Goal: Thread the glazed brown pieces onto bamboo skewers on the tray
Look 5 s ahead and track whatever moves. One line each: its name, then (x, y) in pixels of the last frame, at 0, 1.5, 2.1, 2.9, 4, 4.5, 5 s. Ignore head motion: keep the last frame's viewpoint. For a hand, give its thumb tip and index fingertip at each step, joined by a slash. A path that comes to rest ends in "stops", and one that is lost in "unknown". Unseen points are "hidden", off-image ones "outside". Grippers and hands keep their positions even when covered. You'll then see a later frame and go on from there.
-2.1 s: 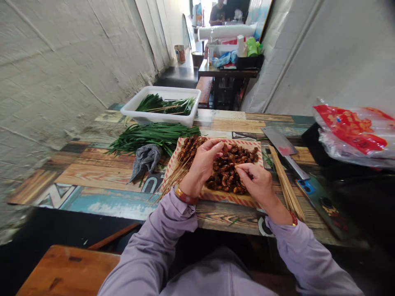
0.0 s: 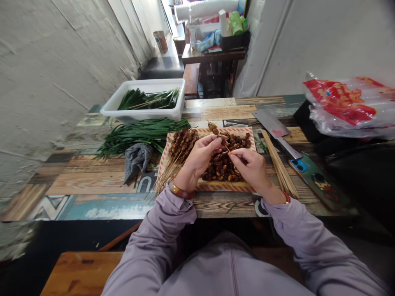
glazed brown piece: (213, 128) (213, 136) hidden hidden hidden hidden hidden
glazed brown piece: hidden hidden hidden hidden (211, 136) (206, 134) (198, 130)
left hand: (223, 141)/(223, 141) (210, 130)/(213, 131) (211, 133)/(212, 136) (212, 149)/(213, 150) (217, 141)/(213, 136) (205, 133)/(205, 125) (197, 130)/(196, 124)

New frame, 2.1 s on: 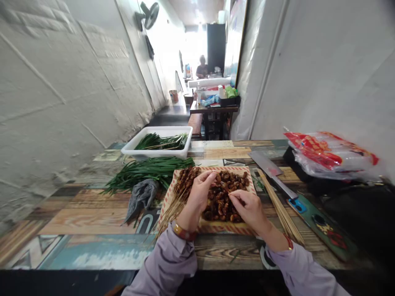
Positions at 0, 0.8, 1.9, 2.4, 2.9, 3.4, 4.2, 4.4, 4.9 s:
glazed brown piece: hidden hidden (217, 176) (212, 174) (205, 170) stops
left hand: (216, 174)/(217, 175) (216, 187)/(217, 188) (221, 181)/(218, 176) (212, 174)/(212, 167) (205, 171)/(204, 165) stops

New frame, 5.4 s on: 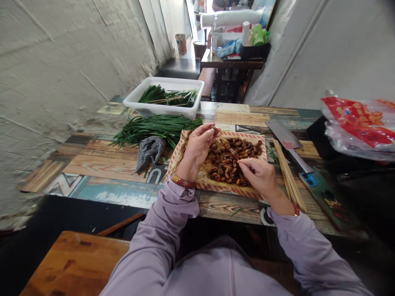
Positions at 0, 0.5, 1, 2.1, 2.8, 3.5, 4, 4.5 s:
glazed brown piece: (216, 131) (218, 132) (221, 132) (226, 125) (223, 127) (223, 127) (220, 131) (222, 134)
left hand: (216, 130)/(215, 126) (218, 131)/(217, 127) (222, 133)/(221, 126) (242, 149)/(239, 152) (231, 137)/(230, 137) (228, 134)/(230, 133) (219, 129)/(220, 128) (221, 132)/(220, 131)

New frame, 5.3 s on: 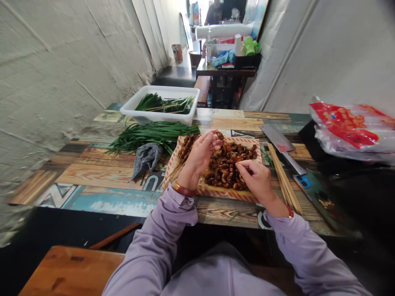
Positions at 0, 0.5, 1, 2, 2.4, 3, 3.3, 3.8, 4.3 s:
bamboo skewer with glazed pieces: (234, 161) (234, 158) (235, 161) (193, 165) (183, 166) hidden hidden hidden hidden
bundle of bare bamboo skewers: (283, 178) (283, 178) (283, 178) (283, 178) (283, 178) (283, 178) (286, 175) (280, 174) (289, 170)
left hand: (215, 134)/(218, 132) (228, 143)/(225, 144) (223, 141)/(221, 139) (175, 196)/(182, 190) (164, 216)/(172, 207) (196, 182)/(199, 176) (208, 179)/(209, 173) (247, 198)/(247, 192) (267, 209)/(259, 193)
right hand: (239, 165)/(237, 168) (239, 165)/(236, 165) (241, 166)/(238, 167) (185, 165)/(192, 163) (181, 175)/(179, 171) (252, 194)/(245, 186) (292, 182)/(289, 174) (285, 182)/(283, 178) (282, 187)/(280, 177)

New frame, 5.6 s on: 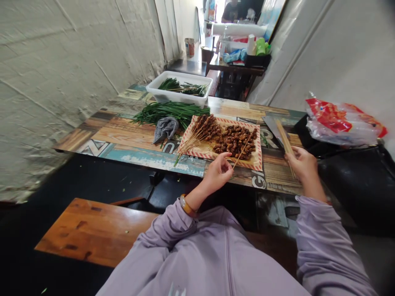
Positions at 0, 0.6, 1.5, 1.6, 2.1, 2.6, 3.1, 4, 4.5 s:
bamboo skewer: (242, 151) (231, 156) (260, 118) (259, 117) (254, 121) (252, 122) (252, 122) (244, 125) (242, 127)
bundle of bare bamboo skewers: (286, 147) (281, 156) stops
left hand: (233, 170)/(233, 155) (223, 165)/(229, 147) (221, 135)/(227, 123) (224, 133)/(231, 121) (223, 131)/(224, 132) (227, 135)/(227, 133) (225, 136)/(228, 134) (226, 117)/(225, 114) (226, 115)/(223, 113)
right hand: (287, 154)/(287, 149) (238, 157)/(231, 153) (263, 123)/(259, 119) (263, 123)/(258, 119) (257, 125)/(253, 122) (254, 127)/(250, 123) (255, 127)/(250, 124) (250, 131)/(246, 127) (246, 134)/(241, 127)

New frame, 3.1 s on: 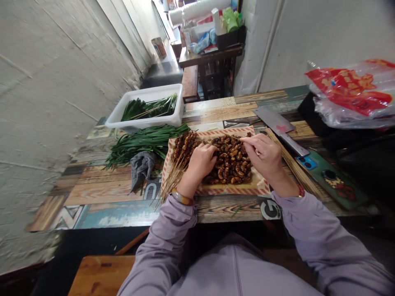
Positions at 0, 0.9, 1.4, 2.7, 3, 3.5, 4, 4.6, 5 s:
bamboo skewer: (241, 139) (230, 147) (228, 151) (222, 157) stops
glazed brown piece: hidden (203, 143) (205, 144) (205, 146) (205, 146) (207, 147) stops
left hand: (215, 157)/(217, 153) (204, 144)/(203, 136) (202, 142)/(200, 136) (203, 143)/(198, 136) (204, 143)/(197, 136) (206, 144)/(199, 135) (210, 146)/(203, 136) (207, 144)/(207, 138) (210, 147)/(212, 144)
right hand: (246, 144)/(238, 141) (241, 153)/(233, 149) (236, 160)/(227, 154) (231, 165)/(220, 156) stops

